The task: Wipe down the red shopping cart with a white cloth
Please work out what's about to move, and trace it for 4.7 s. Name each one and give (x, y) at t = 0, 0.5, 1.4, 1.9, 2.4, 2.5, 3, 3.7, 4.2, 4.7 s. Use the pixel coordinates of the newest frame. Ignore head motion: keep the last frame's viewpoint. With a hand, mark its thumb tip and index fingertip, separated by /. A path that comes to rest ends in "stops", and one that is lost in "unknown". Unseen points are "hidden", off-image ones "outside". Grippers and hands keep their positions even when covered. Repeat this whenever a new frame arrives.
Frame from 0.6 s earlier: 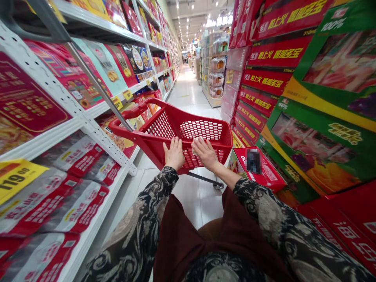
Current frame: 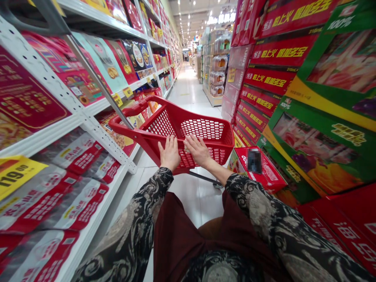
white cloth: (191, 145) (188, 148) (201, 139) (206, 141) (218, 142) (210, 142) (225, 143) (222, 143) (214, 139) (199, 137)
red shopping cart: (180, 136) (180, 136) (180, 134) (178, 132) (177, 132) (177, 132) (177, 131) (177, 131) (178, 131) (179, 129)
left hand: (176, 152)/(176, 137) (175, 151)/(176, 138) (179, 151)/(182, 139) (189, 152)/(192, 140) (190, 154)/(190, 140) (190, 154)/(191, 140) (190, 155)/(191, 140) (199, 156)/(200, 142) (203, 149)/(202, 138) (204, 135)/(200, 131)
right hand: (190, 149)/(183, 142) (187, 156)/(180, 152) (202, 143)/(196, 137) (207, 147)/(202, 139) (219, 148)/(214, 137) (213, 148)/(207, 137) (226, 149)/(223, 139) (223, 149)/(220, 138) (213, 142)/(212, 133) (205, 136)/(201, 133)

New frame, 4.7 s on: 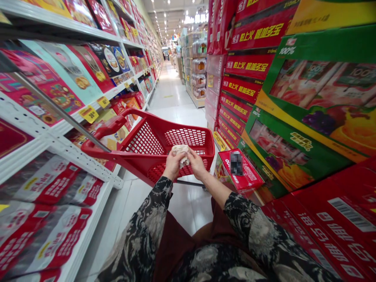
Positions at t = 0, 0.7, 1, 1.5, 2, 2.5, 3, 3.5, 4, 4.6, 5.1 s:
white cloth: (181, 154) (193, 156) (182, 156) (169, 157) (174, 155) (167, 151) (175, 153) (172, 154) (149, 149) (164, 152) (166, 151)
red shopping cart: (160, 148) (160, 147) (160, 146) (160, 145) (159, 143) (163, 143) (167, 143) stops
left hand: (185, 152)/(182, 147) (191, 159)/(193, 151) (180, 158)/(182, 150) (167, 158)/(170, 151) (173, 156)/(176, 150) (165, 152)/(168, 144) (171, 154)/(175, 147) (168, 155)/(173, 148) (147, 150)/(150, 144) (161, 153)/(165, 146) (163, 153)/(167, 146)
right hand: (187, 152)/(184, 148) (198, 162)/(195, 153) (201, 163)/(199, 151) (200, 163)/(196, 153) (201, 160)/(198, 150) (196, 159)/(192, 149) (202, 157)/(198, 148) (201, 158)/(198, 148) (202, 158)/(198, 148) (196, 158)/(192, 147) (194, 160)/(190, 149)

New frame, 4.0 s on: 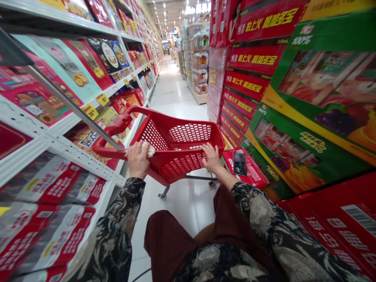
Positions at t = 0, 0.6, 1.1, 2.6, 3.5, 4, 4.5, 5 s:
white cloth: (150, 150) (165, 153) (168, 152) (173, 150) (201, 149) (212, 146) (206, 148) (207, 149)
left hand: (147, 152)/(151, 144) (162, 154)/(166, 146) (165, 154)/(168, 146) (170, 149)/(171, 146) (174, 160)/(174, 149) (175, 164)/(176, 151) (177, 165)/(178, 151) (179, 164)/(179, 150)
right hand: (205, 158)/(201, 148) (198, 158)/(195, 147) (197, 161)/(193, 150) (175, 156)/(170, 144) (203, 156)/(198, 148) (216, 154)/(209, 145) (209, 154)/(204, 146) (206, 156)/(205, 145)

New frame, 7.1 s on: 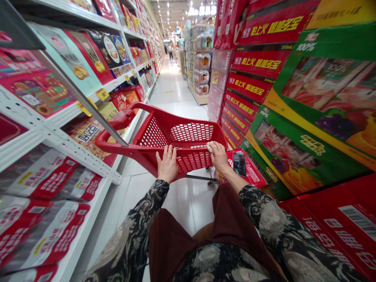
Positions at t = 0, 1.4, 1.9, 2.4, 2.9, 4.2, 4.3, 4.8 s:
white cloth: (210, 147) (197, 150) (192, 151) (203, 149) (196, 149) (184, 150) (173, 150) (169, 152)
red shopping cart: (171, 140) (172, 146) (172, 145) (170, 145) (171, 144) (171, 147) (173, 148) (175, 149)
left hand: (174, 163)/(175, 148) (170, 165)/(171, 148) (170, 167)/(170, 149) (164, 163)/(163, 147) (167, 165)/(165, 148) (157, 168)/(154, 150) (159, 168)/(155, 150) (149, 170)/(146, 153)
right hand: (212, 152)/(208, 144) (201, 156)/(196, 146) (197, 156)/(190, 148) (206, 153)/(202, 145) (202, 156)/(197, 147) (187, 153)/(181, 146) (176, 154)/(170, 147) (173, 157)/(166, 150)

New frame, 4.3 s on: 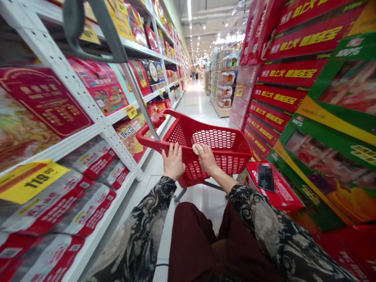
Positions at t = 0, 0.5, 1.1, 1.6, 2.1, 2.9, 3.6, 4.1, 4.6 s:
white cloth: (197, 149) (193, 150) (171, 146) (159, 146) (157, 146) (174, 153) (198, 164) (211, 163) (221, 163)
left hand: (183, 163)/(181, 146) (175, 162)/(174, 146) (155, 158)/(153, 140) (158, 171)/(155, 155) (158, 173)/(153, 157) (172, 173)/(172, 157) (192, 178)/(195, 161) (205, 178)/(209, 162) unknown
right hand: (199, 153)/(194, 145) (196, 154)/(190, 147) (176, 151)/(170, 142) (165, 160)/(157, 159) (163, 157)/(153, 153) (182, 163)/(175, 159) (205, 173)/(198, 168) (219, 170)/(210, 165) (216, 175)/(210, 168)

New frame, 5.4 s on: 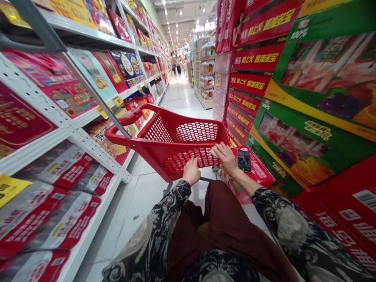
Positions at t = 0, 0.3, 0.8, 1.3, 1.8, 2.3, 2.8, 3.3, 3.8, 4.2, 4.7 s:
white cloth: (215, 152) (213, 157) (200, 151) (191, 148) (180, 149) (168, 150) (159, 151) (159, 147) (160, 143) (161, 140) (203, 146)
left hand: (196, 170)/(197, 158) (199, 170)/(200, 158) (191, 166)/(194, 152) (183, 167)/(185, 153) (172, 167)/(173, 154) (162, 168)/(162, 154) (153, 170)/(154, 157) (145, 174)/(145, 158) (135, 176)/(135, 160) (149, 158)/(150, 142) (157, 154)/(161, 142)
right hand: (219, 155)/(212, 150) (215, 164)/(208, 160) (201, 158)/(194, 154) (193, 153)/(186, 149) (183, 153)/(176, 149) (172, 153)/(165, 150) (162, 156)/(153, 154) (153, 163)/(147, 162) (146, 165)/(140, 165) (165, 144)/(159, 136) (210, 150)/(205, 141)

